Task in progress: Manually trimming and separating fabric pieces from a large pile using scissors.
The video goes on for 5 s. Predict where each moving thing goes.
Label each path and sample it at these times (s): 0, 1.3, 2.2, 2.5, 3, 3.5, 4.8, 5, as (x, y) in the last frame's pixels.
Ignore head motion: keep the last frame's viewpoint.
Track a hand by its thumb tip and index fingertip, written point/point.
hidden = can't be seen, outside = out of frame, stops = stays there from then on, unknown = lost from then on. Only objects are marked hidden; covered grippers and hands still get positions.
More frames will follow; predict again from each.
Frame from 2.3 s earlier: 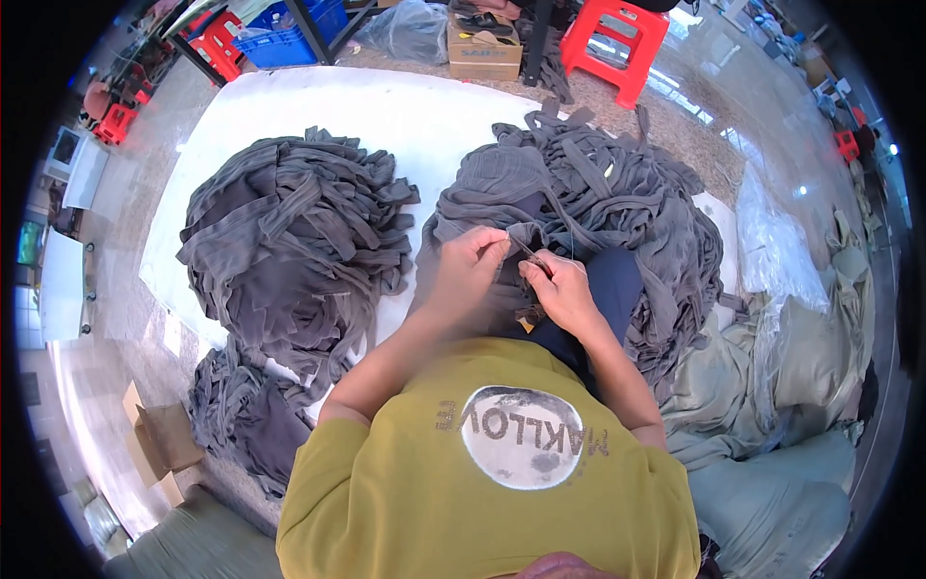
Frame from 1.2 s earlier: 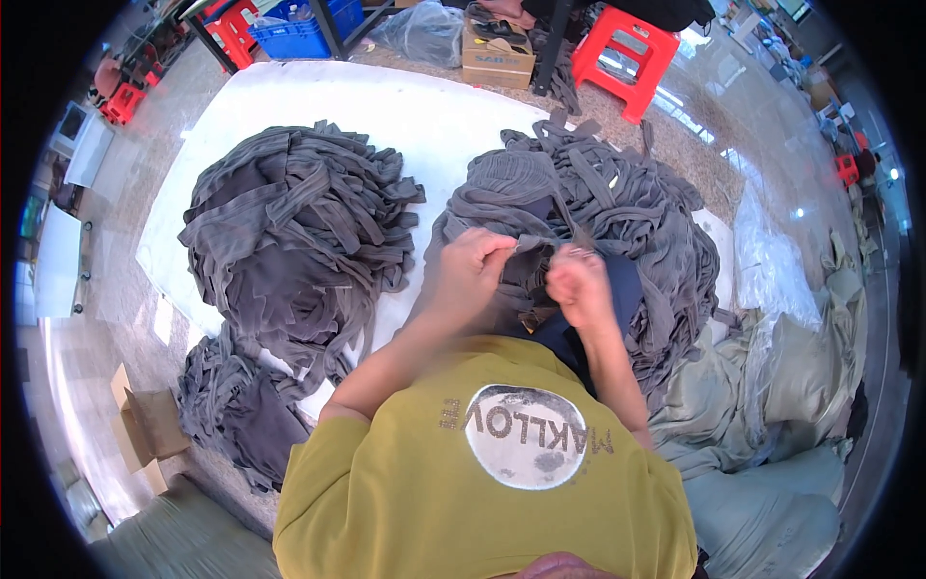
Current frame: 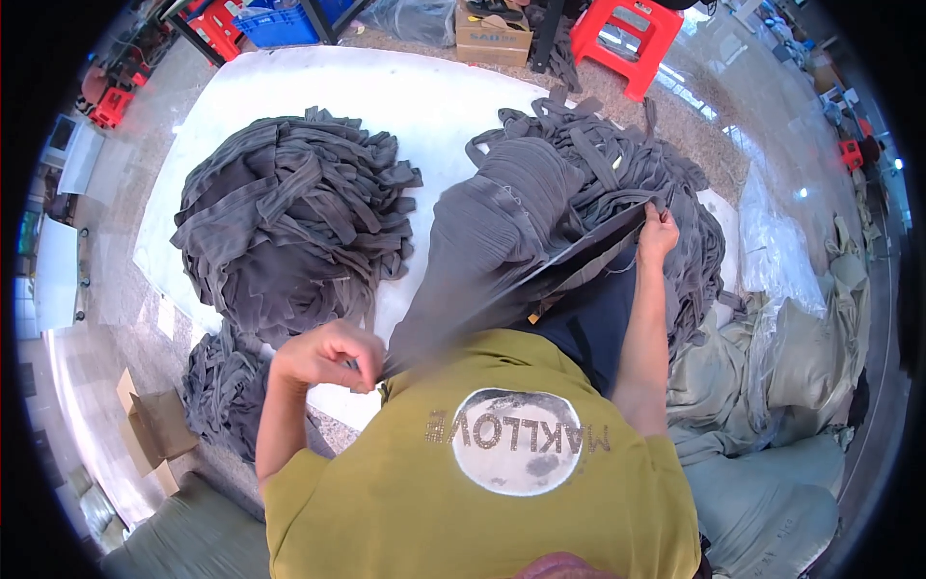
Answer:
small metal thread snips: (661, 211) (590, 131) (516, 233) (562, 237) (639, 295) hidden (682, 276) (708, 268)
gray fabric piece with straps: (492, 246) (508, 222) (461, 249) (458, 247) (462, 246) (453, 244) (281, 204) (281, 204)
gray fabric piece with straps: hidden hidden hidden hidden hidden hidden (670, 249) (689, 238)
loose white thread: hidden hidden (487, 232) (507, 238) (574, 278) hidden hidden hidden
left hand: (369, 396)/(366, 393) (470, 248)/(449, 246) (441, 194)/(444, 196) (432, 179)/(431, 183) (442, 170)/(434, 181) (422, 195)/(375, 160) (442, 128)/(448, 108) (597, 157)/(596, 156)
right hand: (648, 201)/(650, 209) (581, 139)/(590, 149) (506, 243)/(508, 237) (543, 248)/(542, 251) (649, 297)/(657, 311) (684, 494)/(681, 499) (676, 280)/(681, 276) (695, 271)/(698, 266)

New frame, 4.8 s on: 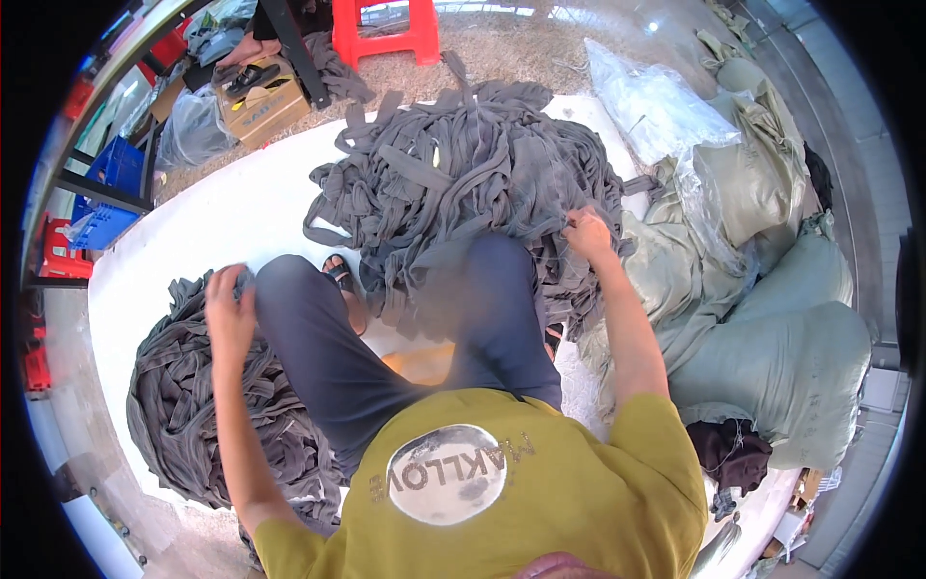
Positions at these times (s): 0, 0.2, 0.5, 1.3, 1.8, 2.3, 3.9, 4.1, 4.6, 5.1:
small metal thread snips: (570, 221) (588, 213) (537, 358) (592, 336) (686, 292) (267, 307) hidden (320, 375) (275, 170) (336, 224)
gray fabric piece with straps: (543, 203) (548, 195) (494, 249) (528, 271) (467, 465) (321, 409) (354, 381) (364, 386) (289, 410) (337, 372)
left hand: (248, 289)/(240, 267) (389, 209)/(393, 200) (495, 232)/(456, 205) (559, 251)/(559, 234) (318, 462)/(284, 508) (282, 409)/(260, 389) (324, 411)/(321, 400) (329, 408)/(327, 396) (262, 525)/(264, 502) (294, 401)/(273, 391)
right hand: (567, 230)/(570, 221) (573, 226)/(576, 215) (522, 373)/(532, 367) (574, 341)/(576, 330) (576, 299)/(601, 262) (273, 319)/(258, 311) (363, 321)/(359, 308) (326, 390)/(318, 373) (262, 192)/(276, 189) (323, 258)/(326, 252)

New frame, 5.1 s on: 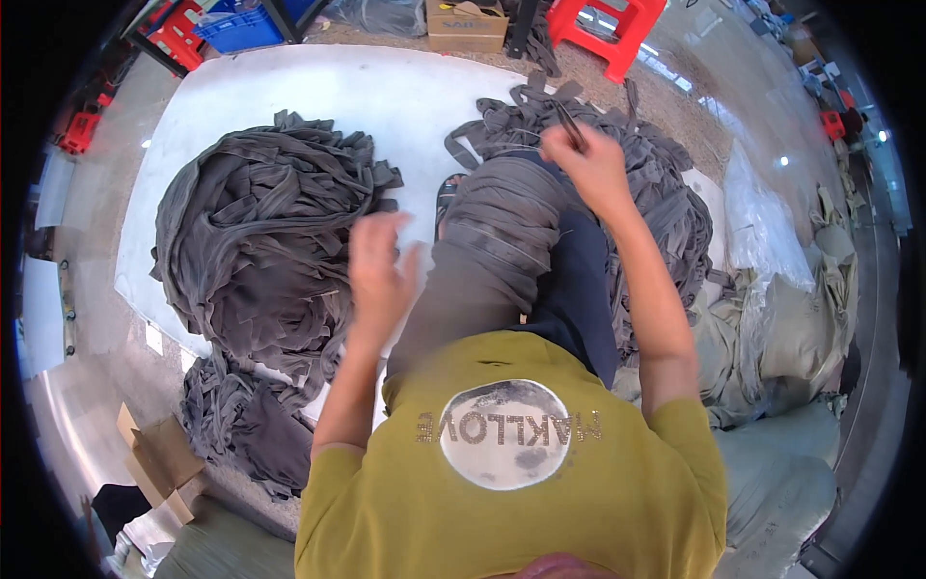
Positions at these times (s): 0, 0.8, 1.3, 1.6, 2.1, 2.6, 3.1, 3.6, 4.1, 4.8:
small metal thread snips: (573, 133) (551, 242) (614, 238) (581, 232) (556, 270) (634, 239) (612, 210) (499, 236) (516, 159) (487, 253)
gray fabric piece with straps: (489, 246) (496, 218) (494, 248) (499, 243) (502, 215) (501, 221) (484, 263) (461, 253) (463, 229) (457, 218)
left hand: (416, 251)/(410, 225) (503, 275)/(501, 264) (560, 272)/(557, 249) (524, 258)/(525, 257) (518, 258)/(519, 248) (517, 266)/(517, 264) (449, 391)/(445, 389) (442, 285)/(433, 271) (466, 313)/(467, 305) (467, 302)/(467, 290)
right hand: (544, 149)/(544, 148) (535, 248)/(539, 244) (582, 257)/(593, 249) (557, 243)/(561, 241) (546, 283)/(542, 287) (615, 252)/(610, 252) (589, 212)/(589, 222) (485, 246)/(491, 231) (516, 166)/(523, 164) (484, 263)/(498, 274)

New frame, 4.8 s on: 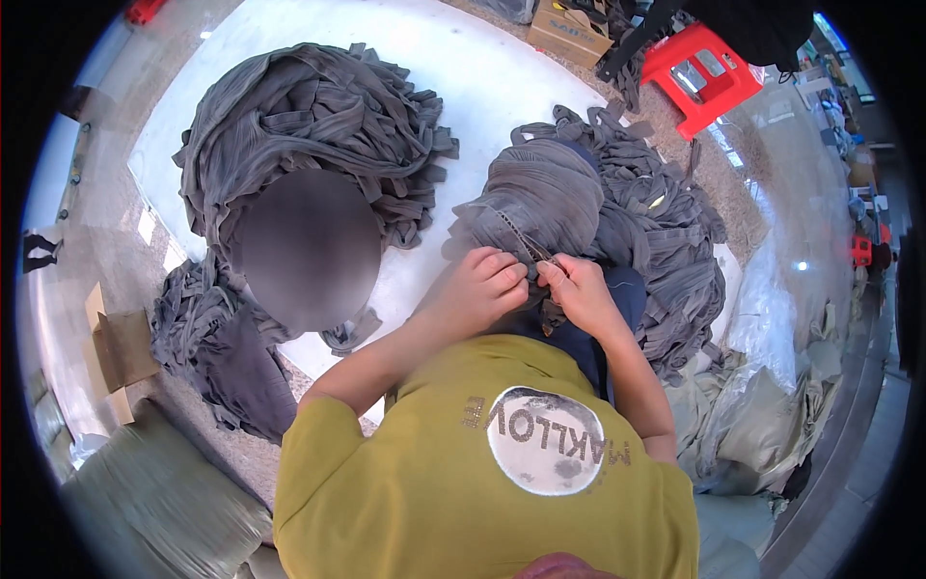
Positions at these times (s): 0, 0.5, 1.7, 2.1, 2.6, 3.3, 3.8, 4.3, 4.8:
small metal thread snips: (546, 258) (548, 238) (635, 132) (648, 144) (617, 139) (589, 204) (581, 193) (573, 184) (567, 175)
gray fabric piece with straps: (532, 214) (534, 202) (544, 204) (533, 234) (509, 235) (510, 230) (496, 230) (493, 207) (489, 199)
loose white thread: hidden hidden hidden hidden (558, 158) (542, 208) (536, 158) stops
left hand: (512, 298)/(518, 287) (509, 295)/(518, 284) (454, 383)/(439, 379) (469, 372)/(452, 358) (422, 270)/(421, 248) (506, 231)/(501, 198) (503, 227)/(506, 189) (478, 196)/(478, 132) (454, 267)/(460, 188)
right hand: (542, 267)/(547, 282) (534, 248)/(551, 260) (625, 132)/(628, 130) (647, 144)/(650, 140) (612, 140)/(615, 138) (572, 207)/(577, 203) (706, 354)/(708, 347) (653, 404)/(654, 401) (560, 180)/(565, 176)

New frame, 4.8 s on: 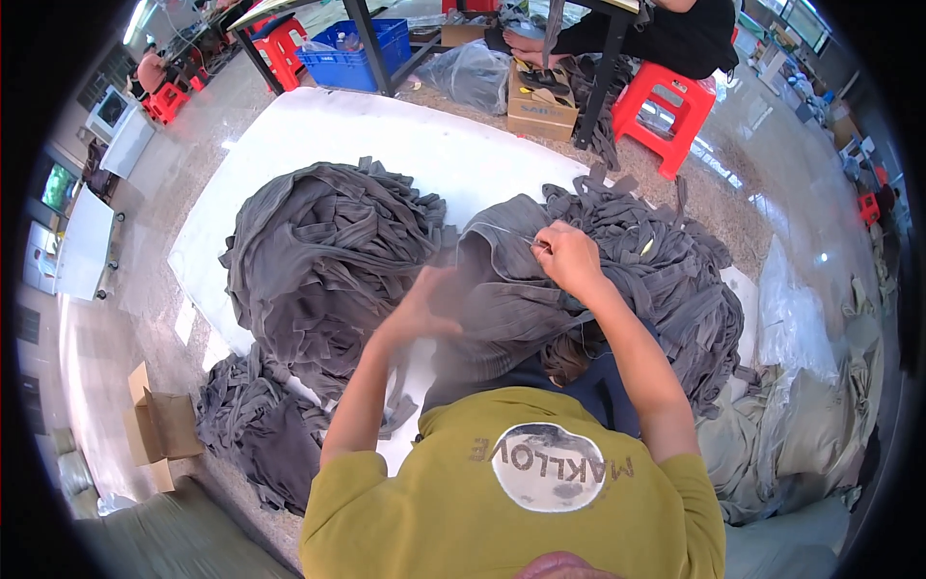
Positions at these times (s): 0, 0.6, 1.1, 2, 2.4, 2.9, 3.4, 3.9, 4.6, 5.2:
small metal thread snips: (543, 243) (745, 445) hidden hidden (708, 285) (778, 160) (529, 243) (532, 278) (530, 253) (497, 138)
gray fabric piece with straps: (499, 282) (405, 180) (329, 243) stops
gray fabric piece with straps: hidden hidden hidden (688, 299) (690, 304) (699, 322) (501, 341) (504, 317) (513, 327) (495, 291)
loose white thread: (509, 234) (725, 419) hidden hidden hidden hidden hidden hidden hidden hidden
left hand: (462, 336)/(458, 272) (318, 147)/(332, 117) (322, 147)/(323, 119) (669, 314)/(680, 307) (679, 339)/(695, 317) (675, 314)/(682, 328) (443, 279)/(443, 295) (470, 252)/(472, 267) (464, 262)/(458, 276) (408, 262)/(403, 255)
right hand: (537, 249)/(542, 244) (734, 448)/(736, 453) outside/(637, 578) (694, 435)/(690, 432) (695, 291)/(694, 293) (732, 188)/(719, 167) (520, 258)/(517, 266) (538, 294)/(533, 298) (525, 261)/(527, 259) (491, 160)/(501, 160)

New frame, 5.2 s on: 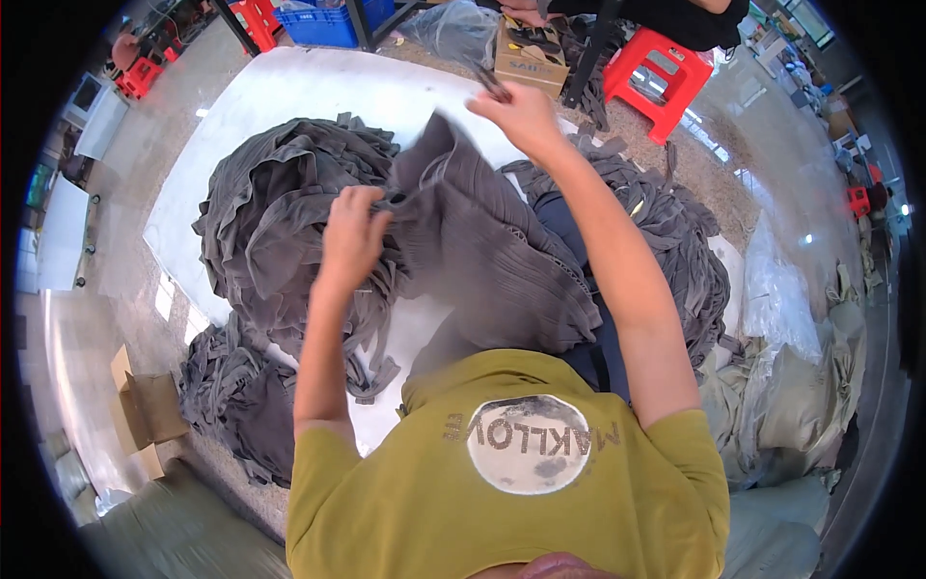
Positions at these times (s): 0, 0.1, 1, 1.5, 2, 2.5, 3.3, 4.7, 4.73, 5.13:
small metal thread snips: (491, 84) (550, 132) (549, 253) (535, 248) (541, 225) (568, 129) (587, 192) (595, 224) (597, 225) (575, 280)
gray fabric piece with straps: (485, 246) (504, 273) (520, 266) (514, 269) (521, 264) (532, 252) (531, 247) (503, 242) (506, 241) (504, 249)
left hand: (390, 215)/(384, 208) (439, 242)/(434, 224) (524, 284)/(532, 270) (526, 282)/(533, 271) (524, 291)/(529, 286) (489, 330)/(492, 327) (530, 314)/(532, 309) (550, 264)/(549, 258) (555, 266)/(555, 262) (551, 249)/(551, 256)
right hand: (484, 106)/(494, 108) (523, 154)/(532, 156) (551, 261)/(564, 271) (535, 247)/(550, 255) (541, 231)/(543, 225) (577, 144)/(580, 143) (589, 200)/(594, 193) (566, 242)/(569, 237) (567, 243)/(571, 238) (571, 286)/(561, 296)

